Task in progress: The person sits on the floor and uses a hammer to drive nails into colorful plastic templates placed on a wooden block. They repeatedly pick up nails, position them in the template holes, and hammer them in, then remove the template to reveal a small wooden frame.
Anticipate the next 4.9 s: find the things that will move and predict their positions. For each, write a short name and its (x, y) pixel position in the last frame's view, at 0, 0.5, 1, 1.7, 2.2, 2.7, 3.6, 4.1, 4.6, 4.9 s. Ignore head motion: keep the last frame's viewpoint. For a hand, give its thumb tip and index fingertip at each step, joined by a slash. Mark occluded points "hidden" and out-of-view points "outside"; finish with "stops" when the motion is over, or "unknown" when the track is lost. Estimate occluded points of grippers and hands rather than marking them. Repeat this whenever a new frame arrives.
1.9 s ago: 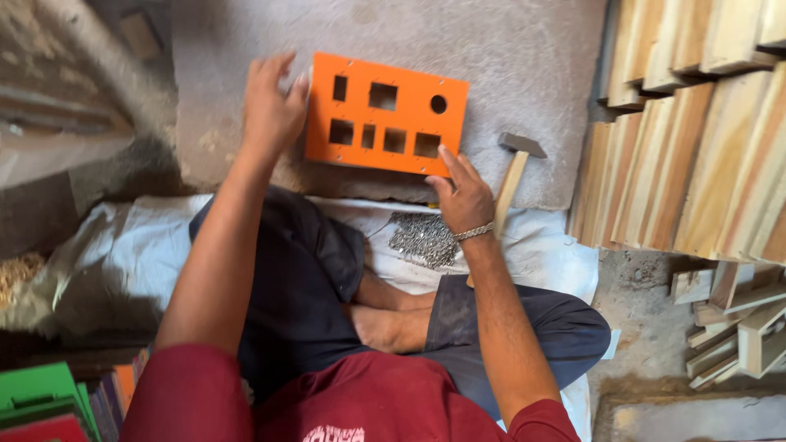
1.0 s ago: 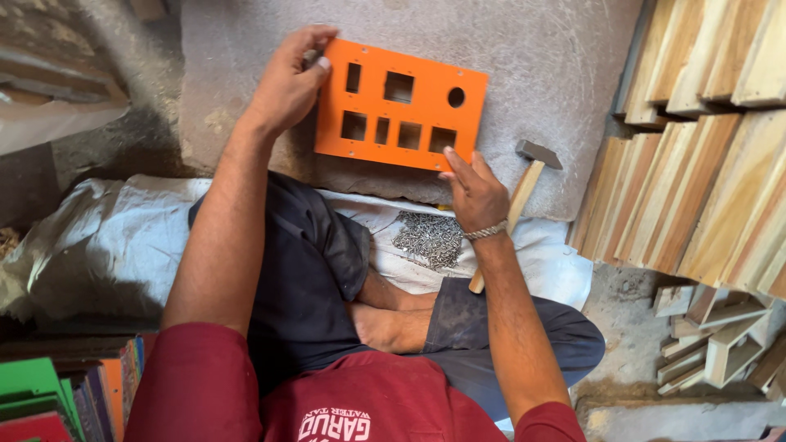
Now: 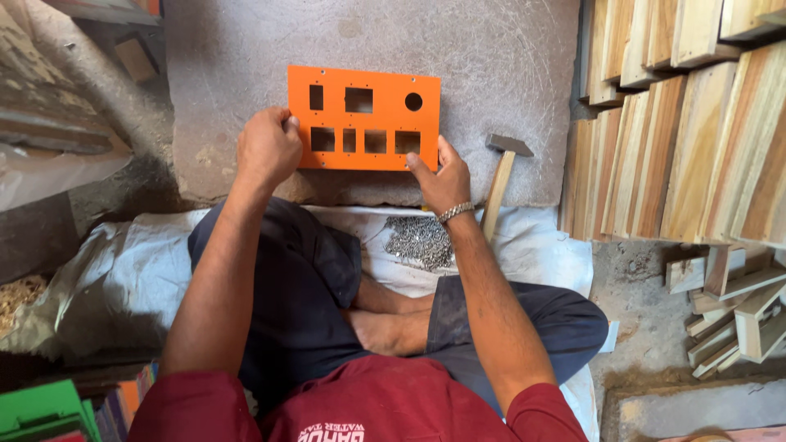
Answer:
hammer with wooden handle: (499, 184) (489, 194) (488, 201) (488, 194) (488, 199) (491, 195) (449, 131) (450, 134) (574, 154) (498, 112)
left hand: (295, 118)/(295, 117) (411, 261)/(409, 255) (425, 261)/(421, 259) (411, 84)/(413, 78) (417, 78)/(417, 77) (420, 82)/(420, 83) (410, 89)/(391, 39) (411, 88)/(389, 35) (395, 89)/(390, 41) (394, 88)/(389, 44)
right hand: (411, 157)/(425, 139) (461, 244)/(499, 221) (461, 240)/(490, 220) (456, 236)/(478, 212) (467, 233)/(476, 214) (472, 227)/(487, 202) (450, 193)/(467, 155) (449, 195)/(464, 157) (512, 171)/(560, 137) (473, 181)/(500, 157)

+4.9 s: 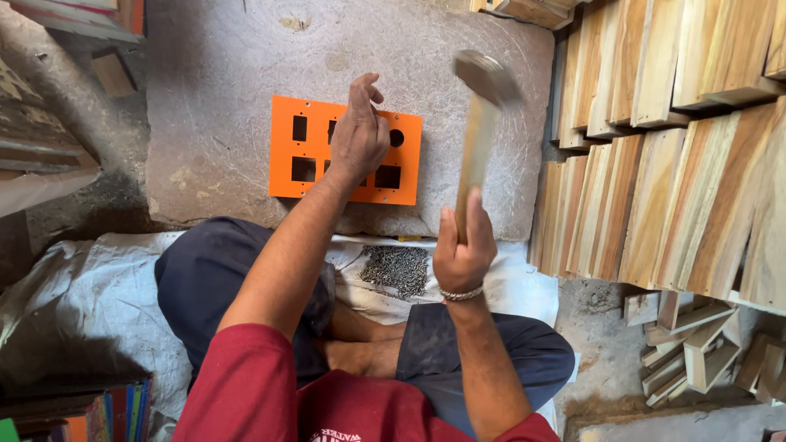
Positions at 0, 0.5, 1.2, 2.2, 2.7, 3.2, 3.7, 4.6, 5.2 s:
hammer with wooden handle: (474, 153) (456, 222) (462, 241) (468, 235) (468, 234) (378, 170) (352, 145) (353, 150) (370, 144)
left hand: (375, 119)/(371, 77) (376, 112)/(375, 75) (389, 284)/(388, 283) (301, 93)/(306, 89) (314, 100)/(316, 100) (306, 98)/(293, 66) (308, 101)/(272, 57) (307, 101)/(265, 55) (289, 107)/(264, 58)
right hand: (448, 218)/(475, 199) (434, 260)/(463, 230) (451, 264)/(465, 239) (455, 261)/(470, 236) (459, 259)/(468, 231) (380, 227)/(396, 189) (362, 203)/(368, 159) (364, 206)/(367, 164) (351, 200)/(363, 164)

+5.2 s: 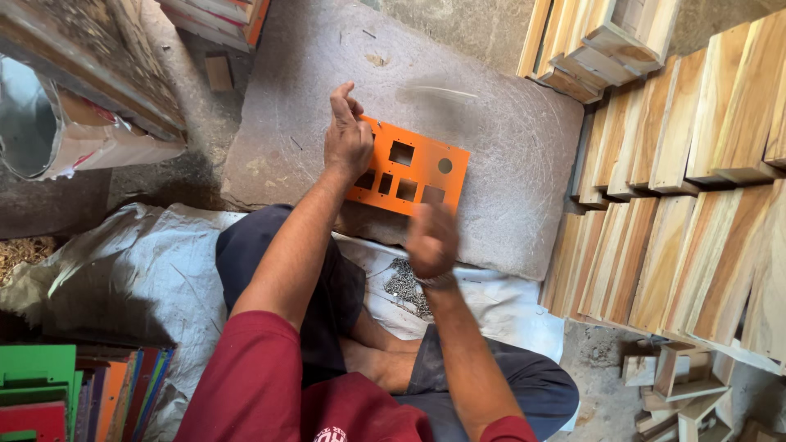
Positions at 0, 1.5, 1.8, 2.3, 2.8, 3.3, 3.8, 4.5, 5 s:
wooden box with orange cut-out panel: (403, 168) (398, 170) (416, 178) (410, 165) (413, 159) (367, 136) (405, 166) (380, 172) (380, 172)
hammer with wooden handle: (435, 160) (435, 268) (408, 280) (433, 241) (422, 225) (462, 292) (457, 287) (464, 268) (463, 270)
left hand: (355, 126)/(346, 83) (368, 195)/(342, 178) (381, 198)/(387, 160) (371, 180)/(347, 146) (374, 177)/(351, 139) (349, 167)/(337, 160) (380, 131)/(352, 89) (401, 296)/(402, 288) (413, 307)/(408, 308)
right hand: (410, 205)/(425, 176) (420, 294)/(445, 260) (395, 308)/(414, 275) (422, 310)/(445, 278) (412, 285)/(433, 260) (440, 324)/(469, 303) (441, 315)/(462, 285) (454, 289)/(469, 262) (454, 291)/(468, 264)

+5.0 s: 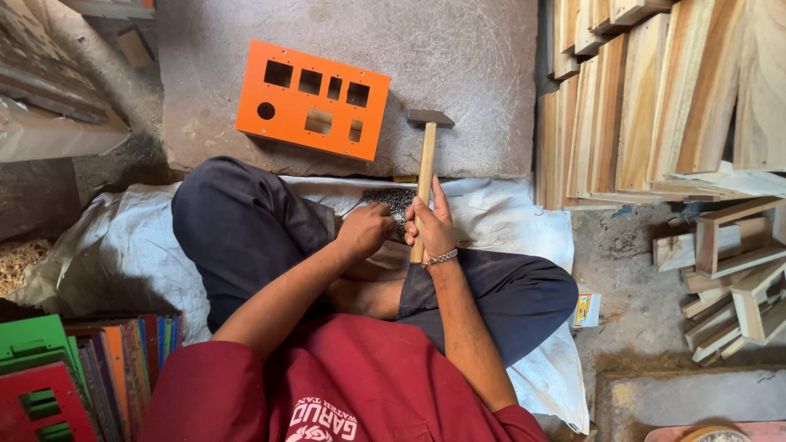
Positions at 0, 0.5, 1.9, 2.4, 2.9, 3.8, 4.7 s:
hammer with wooden handle: (425, 178) (429, 174) (403, 111) (393, 110) (397, 105) (418, 76) (403, 115)
small metal nail: hidden (352, 134) (365, 66) (365, 73) (364, 70) hidden hidden
left hand: (391, 231)/(386, 233) (349, 132)/(352, 125) (361, 70)/(356, 38) (362, 78)/(339, 24) (362, 77)/(334, 19) (352, 74)/(330, 17) (342, 75)/(333, 30)
right hand: (417, 200)/(432, 174) (420, 197)/(436, 171) (400, 162)/(414, 126) (396, 159)/(405, 121) (398, 159)/(410, 122) (415, 146)/(431, 110) (398, 167)/(412, 133)

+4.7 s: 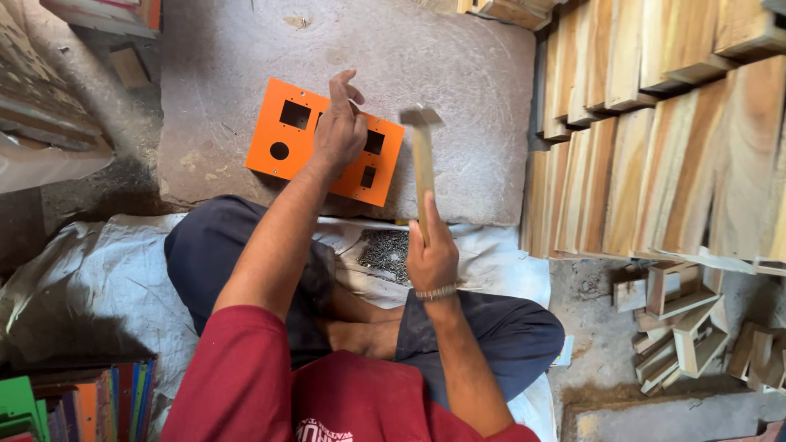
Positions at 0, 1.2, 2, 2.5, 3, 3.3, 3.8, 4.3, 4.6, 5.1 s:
hammer with wooden handle: (424, 174) (450, 231) (442, 222) (435, 239) (446, 246) (414, 203) (344, 133) (337, 120) (337, 109) (337, 123)
left hand: (354, 118)/(351, 74) (376, 217)/(379, 214) (304, 87)/(304, 84) unknown
right hand: (415, 224)/(434, 194) (443, 253)/(455, 226) (427, 254)/(450, 226) (422, 266)/(439, 240) (436, 268)/(448, 243) (405, 250)/(425, 223) (353, 184)/(360, 140) (346, 173)/(351, 130) stops

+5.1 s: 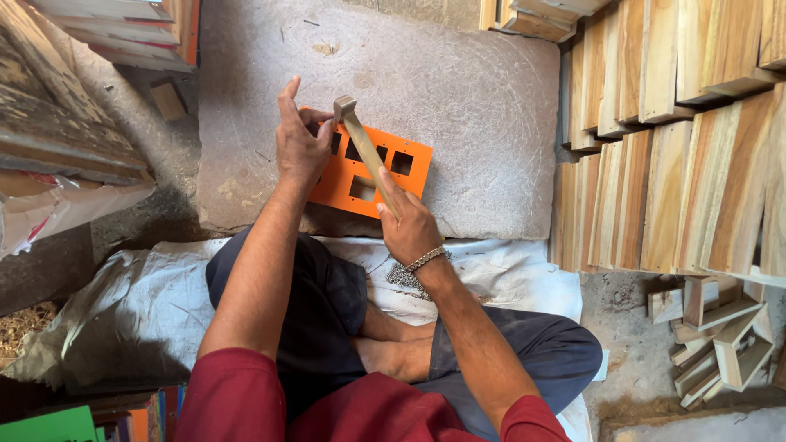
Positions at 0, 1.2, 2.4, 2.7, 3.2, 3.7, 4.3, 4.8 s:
wooden box with orange cut-out panel: (364, 169) (364, 169) (381, 168) (393, 152) (388, 162) (357, 115) outside hidden
hammer with wooden handle: (371, 160) (361, 161) (437, 274) (442, 289) (468, 208) (458, 262) (452, 248) (449, 235)
left hand: (328, 120)/(295, 77) (305, 124)/(289, 86) (354, 155)/(326, 103) (393, 160)/(383, 91) (394, 165)/(375, 111) (339, 82)/(308, 81) outside (488, 33)/outside
right hand: (382, 208)/(387, 166) (373, 208)/(373, 166) (423, 296)/(445, 261) (427, 309)/(454, 282) (466, 279)/(488, 226) (449, 279)/(465, 246) (446, 264)/(459, 236) (444, 254)/(458, 229)

